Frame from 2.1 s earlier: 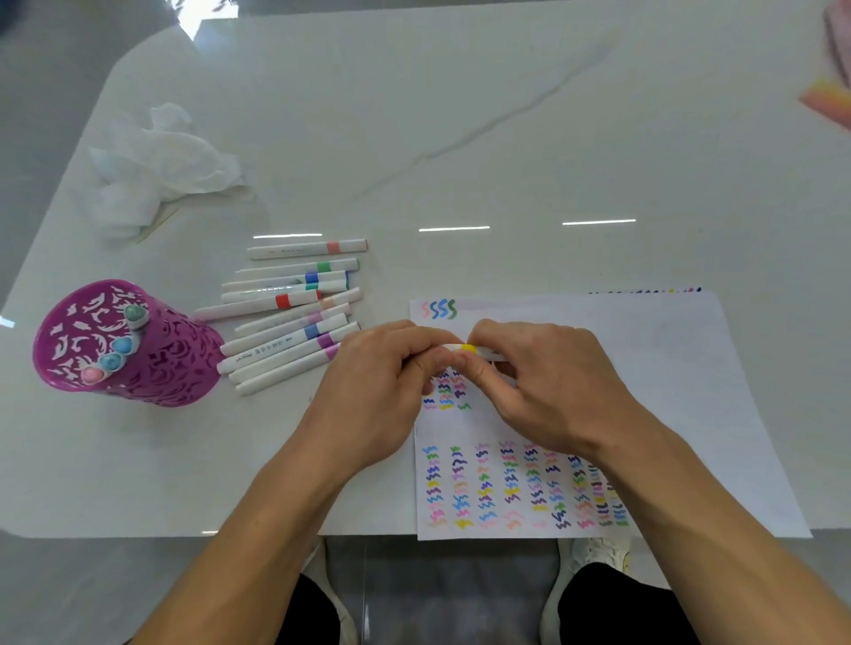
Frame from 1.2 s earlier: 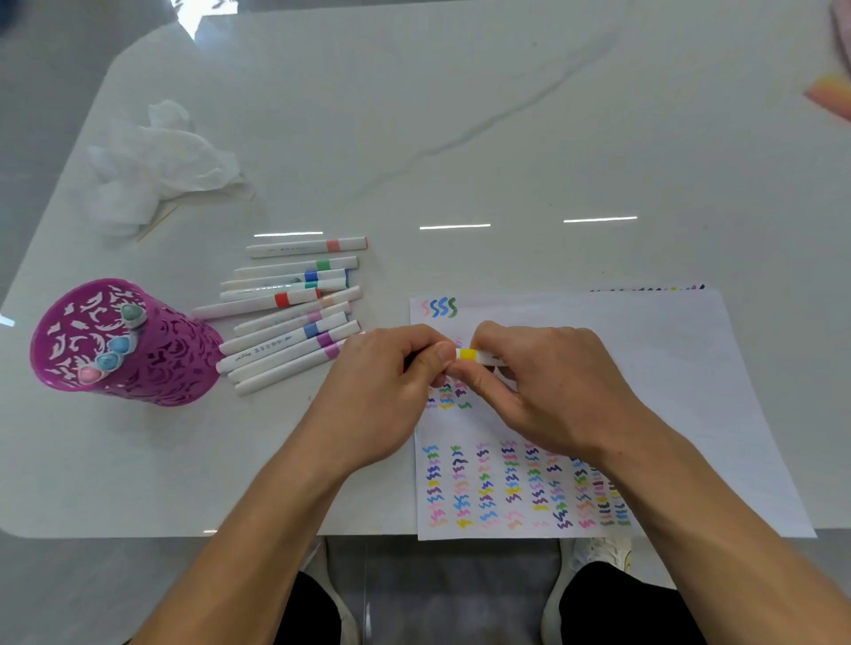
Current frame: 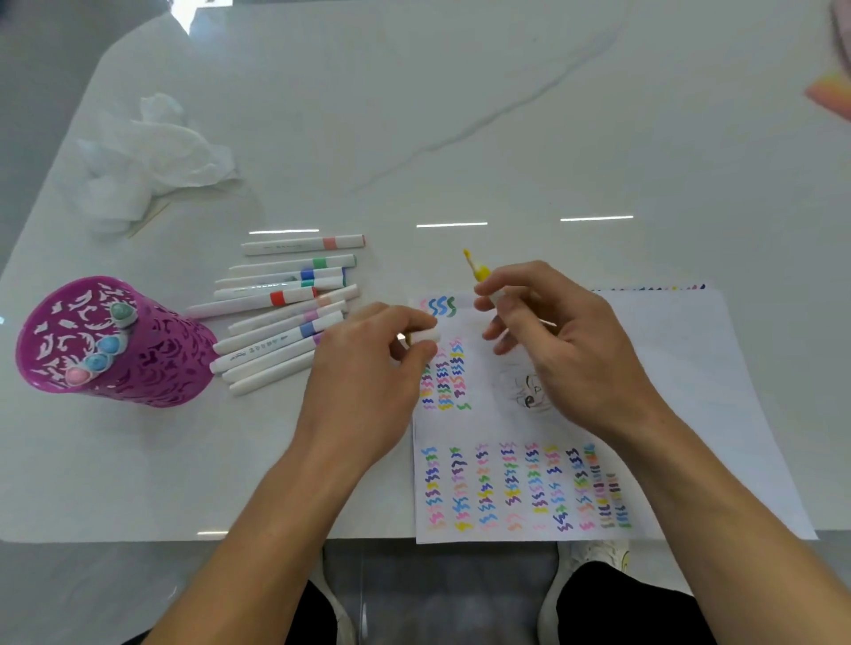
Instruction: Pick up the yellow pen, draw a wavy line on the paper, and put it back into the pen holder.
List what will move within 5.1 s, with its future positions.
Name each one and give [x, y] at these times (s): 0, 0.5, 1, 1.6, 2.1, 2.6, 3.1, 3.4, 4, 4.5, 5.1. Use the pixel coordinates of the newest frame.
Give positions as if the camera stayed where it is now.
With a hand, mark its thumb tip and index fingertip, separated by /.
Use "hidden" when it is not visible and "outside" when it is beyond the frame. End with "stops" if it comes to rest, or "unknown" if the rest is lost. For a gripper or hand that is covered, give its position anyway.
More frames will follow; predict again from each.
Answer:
white marker with yellow band: [512, 301] [535, 320] [528, 322] [526, 327] [549, 311] [553, 271] [540, 285] [517, 296] [499, 304] [513, 303] [272, 249]
white cap of yellow marker: [423, 338] [437, 356] [437, 354] [435, 356] [432, 359] [427, 344] [427, 316] [441, 318] [431, 328] [441, 320] [266, 245]
left hand: [435, 337]/[436, 316] [437, 367]/[437, 347] [439, 367]/[436, 344] [440, 371]/[434, 347] [440, 368]/[431, 348] [428, 351]/[426, 331] [428, 317]/[436, 297] [439, 321]/[457, 297] [425, 323]/[448, 318] [435, 315]/[457, 307] [290, 246]/[282, 225]
right hand: [506, 295]/[480, 291] [484, 300]/[489, 303] [488, 303]/[506, 314] [482, 311]/[505, 322] [502, 294]/[522, 298] [525, 256]/[497, 270] [504, 282]/[495, 290] [485, 289]/[481, 299] [473, 300]/[464, 312] [482, 295]/[454, 301] [496, 279]/[490, 272]

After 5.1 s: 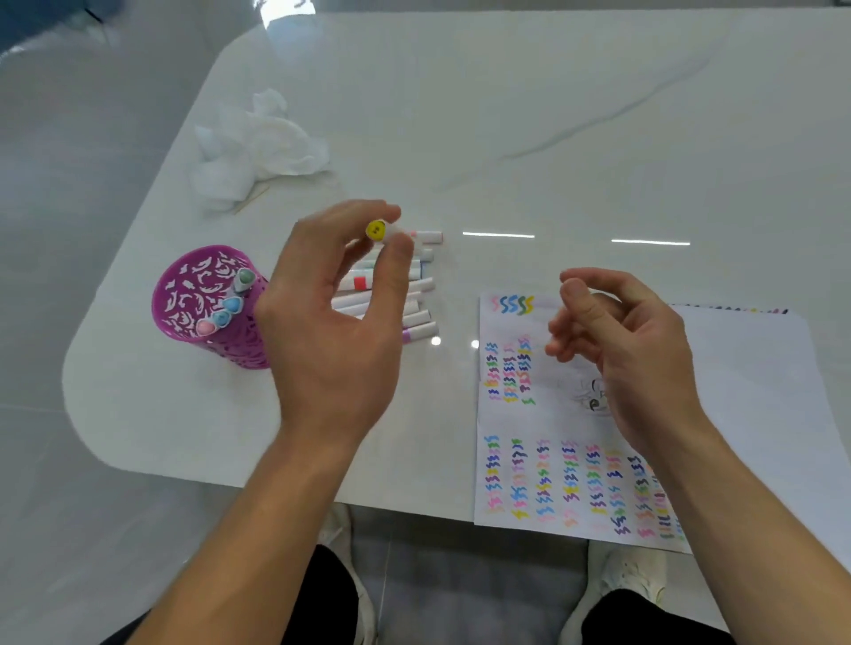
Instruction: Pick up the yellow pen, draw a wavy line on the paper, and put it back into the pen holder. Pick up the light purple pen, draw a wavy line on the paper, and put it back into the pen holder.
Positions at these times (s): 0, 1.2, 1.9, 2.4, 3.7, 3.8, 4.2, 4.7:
white marker with yellow band: [376, 235] [286, 242] [249, 272] [229, 288] stops
white marker with light purple band: [407, 335] [407, 335] [407, 335] [407, 335] [521, 292] [535, 302] [586, 349] [584, 359]
white cap of yellow marker: [376, 230] [285, 238] [249, 265] [230, 279] stops
white cap of light purple marker: [424, 330] [424, 330] [424, 330] [424, 330] [502, 281] [505, 289] [520, 315] [537, 343]
left hand: [396, 233]/[390, 213] [254, 239]/[259, 188] [233, 280]/[226, 236] [378, 313]/[381, 273] [527, 301]/[514, 263] [533, 298]/[518, 285] [539, 322]/[553, 331] [515, 329]/[540, 341]
right hand: [571, 284]/[563, 277] [568, 283]/[557, 276] [562, 282]/[549, 276] [571, 285]/[559, 278] [533, 313]/[508, 311] [541, 318]/[517, 313] [551, 336]/[544, 355] [539, 341]/[574, 381]

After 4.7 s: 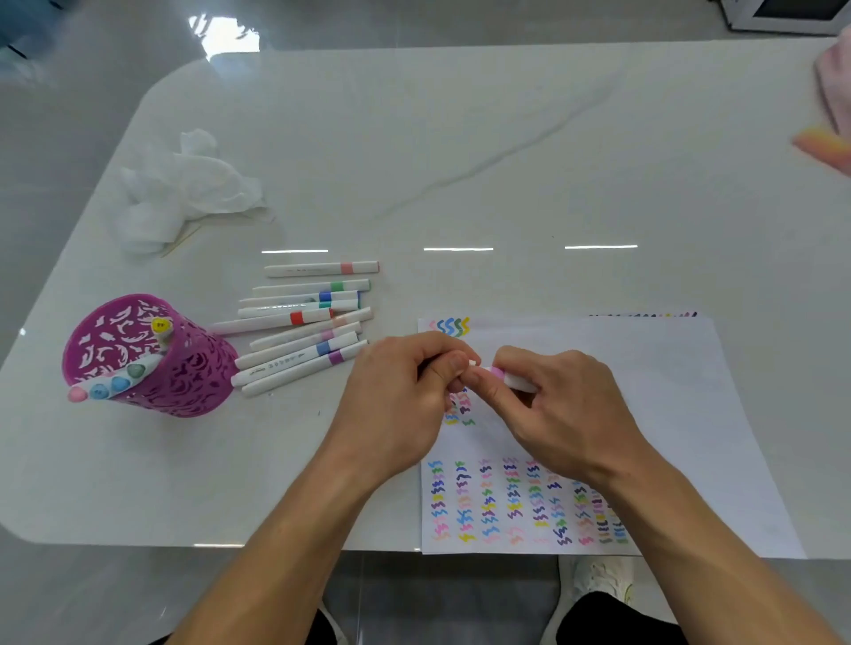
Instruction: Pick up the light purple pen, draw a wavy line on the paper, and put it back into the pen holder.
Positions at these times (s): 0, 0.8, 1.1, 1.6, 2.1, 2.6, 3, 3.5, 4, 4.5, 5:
white marker with light purple band: [508, 379] [534, 333] [553, 342] [528, 344] [523, 346] [525, 350] [527, 334] [528, 332] [521, 336] [491, 350] [458, 343]
white cap of light purple marker: [473, 364] [447, 363] [452, 379] [452, 383] [452, 381] [447, 381] [437, 370] [423, 355] [408, 338] [418, 355] [389, 352]
white paper sheet with colored squiggles: [594, 432] [594, 432] [592, 430] [592, 431] [588, 429] [581, 434] [547, 421] [521, 428] [519, 435] stops
left hand: [453, 352]/[477, 361] [451, 365]/[462, 351] [449, 386]/[458, 373] [448, 397]/[457, 377] [449, 394]/[454, 374] [436, 392]/[447, 375] [408, 388]/[418, 364] [391, 393]/[403, 363] [403, 340]/[416, 326] [402, 355]/[431, 345] [371, 344]/[401, 349]
right hand: [473, 363]/[512, 398] [548, 312]/[514, 296] [507, 319]/[507, 328] [496, 330]/[499, 333] [491, 331]/[492, 336] [489, 333]/[494, 340] [498, 316]/[496, 312] [500, 315]/[492, 314] [490, 325]/[474, 324] [463, 342]/[451, 344] [423, 336]/[419, 347]

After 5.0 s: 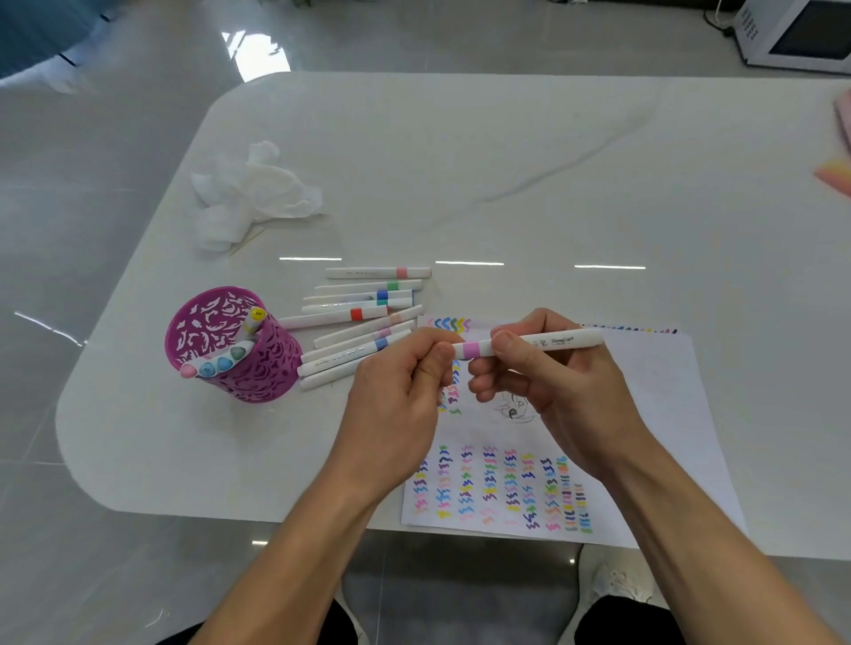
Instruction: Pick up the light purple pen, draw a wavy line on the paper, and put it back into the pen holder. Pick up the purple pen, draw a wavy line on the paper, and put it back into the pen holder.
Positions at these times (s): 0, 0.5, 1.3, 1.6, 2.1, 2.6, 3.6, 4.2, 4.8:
white marker with light purple band: [525, 343] [362, 301] [374, 464] [366, 427] [318, 264] [248, 297] [238, 330] stops
white marker with purple band: [348, 368] [348, 368] [348, 368] [348, 368] [348, 368] [348, 368] [348, 368] [376, 373] [426, 347]
white cap of light purple marker: [455, 351] [361, 278] [358, 353] [358, 375] [327, 242] [251, 290] [240, 324] stops
white cap of purple marker: [406, 351] [406, 351] [406, 351] [406, 351] [406, 351] [406, 351] [406, 351] [402, 365] [446, 316]
left hand: [443, 342]/[470, 347] [350, 282]/[355, 267] [369, 398]/[337, 402] [375, 386]/[352, 371] [299, 279]/[290, 242] [236, 302]/[241, 287] [363, 381]/[379, 354] [376, 363]/[370, 348] [429, 348]/[439, 291]
right hand: [498, 335]/[494, 345] [506, 328]/[499, 314] [438, 374]/[440, 365] [446, 370]/[446, 357] [445, 369]/[443, 355] [444, 366]/[443, 351] [463, 352]/[459, 341] [484, 349]/[482, 341] [473, 363]/[473, 358]

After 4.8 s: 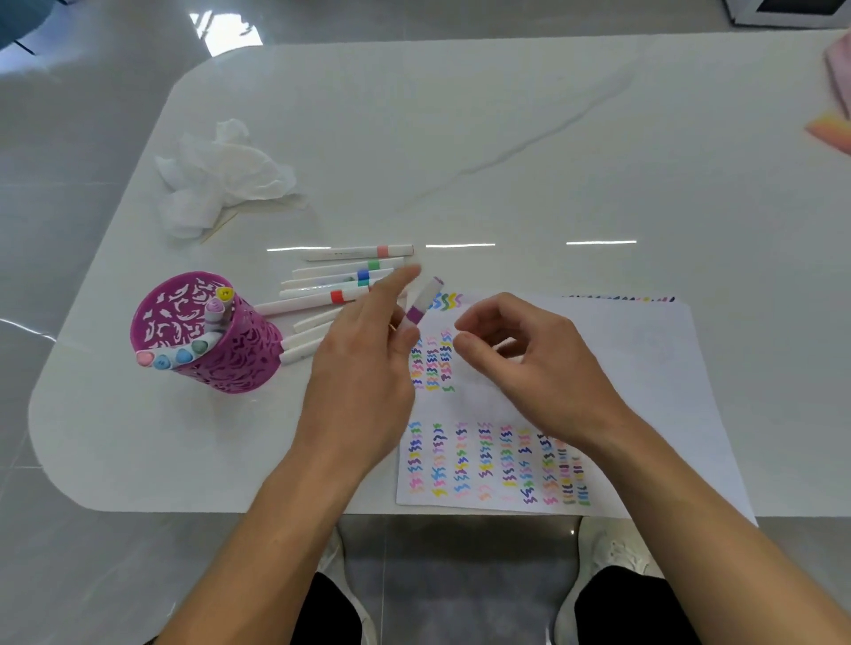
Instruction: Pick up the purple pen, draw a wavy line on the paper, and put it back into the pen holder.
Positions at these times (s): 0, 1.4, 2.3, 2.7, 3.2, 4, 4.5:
white marker with purple band: [407, 323] [513, 377] [529, 331] [519, 331] [545, 323] [526, 322] [529, 326]
white cap of purple marker: [429, 293] hidden [444, 340] [449, 363] [463, 373] stops
white paper sheet with colored squiggles: [569, 402] [569, 402] [569, 402] [566, 403] [588, 403] [581, 399] [564, 398]
left hand: [411, 324]/[418, 264] [476, 345]/[485, 375] [442, 341]/[452, 318] [460, 361]/[458, 339] [475, 380]/[474, 357] [473, 384]/[473, 363] [473, 377]/[475, 354]
right hand: [457, 338]/[458, 333] [481, 370]/[508, 386] [520, 316]/[525, 298] [528, 314]/[487, 304] [507, 311]/[510, 301] [495, 303]/[510, 315] [493, 310]/[509, 321]

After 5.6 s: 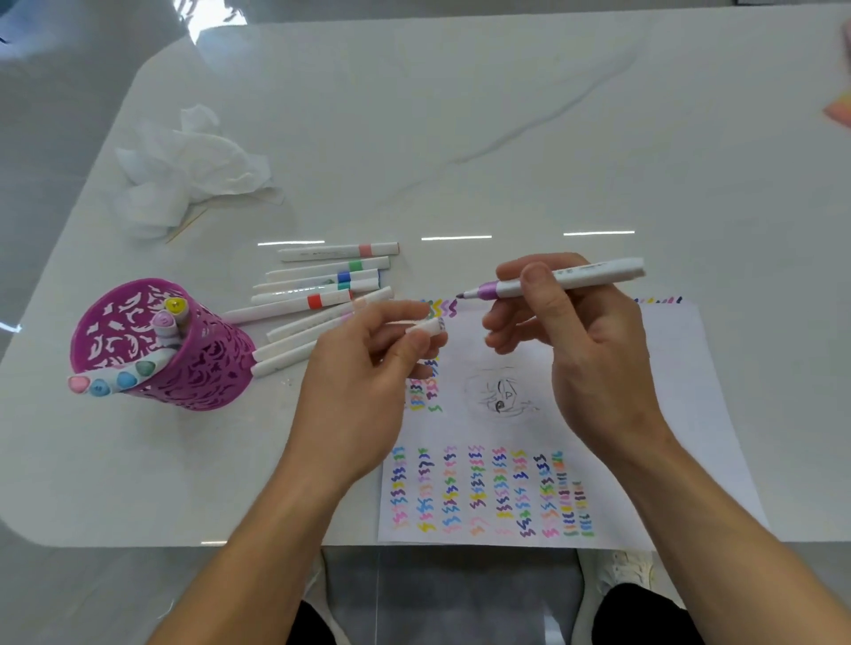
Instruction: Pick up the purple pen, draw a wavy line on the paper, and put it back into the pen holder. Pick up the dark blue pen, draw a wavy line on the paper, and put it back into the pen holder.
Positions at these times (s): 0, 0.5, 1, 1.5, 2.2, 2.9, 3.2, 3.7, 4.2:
white marker with purple band: [556, 281] [518, 302] [506, 305] [389, 272] [228, 258] [198, 278] [187, 286] [170, 297] [170, 297]
white marker with dark blue band: [295, 355] [295, 355] [295, 355] [295, 355] [295, 355] [295, 355] [295, 355] [340, 335] [341, 335]
white cap of purple marker: [427, 327] [439, 325] [433, 327] [343, 283] [225, 255] [198, 271] [188, 277] [173, 286] [173, 286]
left hand: [422, 329]/[433, 310] [429, 325]/[450, 313] [427, 324]/[448, 308] [364, 266]/[361, 264] [185, 261]/[184, 207] [185, 301]/[157, 247] [249, 291]/[216, 232] [338, 346]/[341, 306] [343, 339]/[340, 321]
right hand: [531, 269]/[504, 278] [492, 295]/[490, 307] [477, 303]/[467, 317] [490, 287]/[484, 285] [465, 312]/[466, 305] [458, 311]/[456, 298] [459, 309]/[456, 299] [471, 307]/[468, 297] [465, 327]/[459, 327]

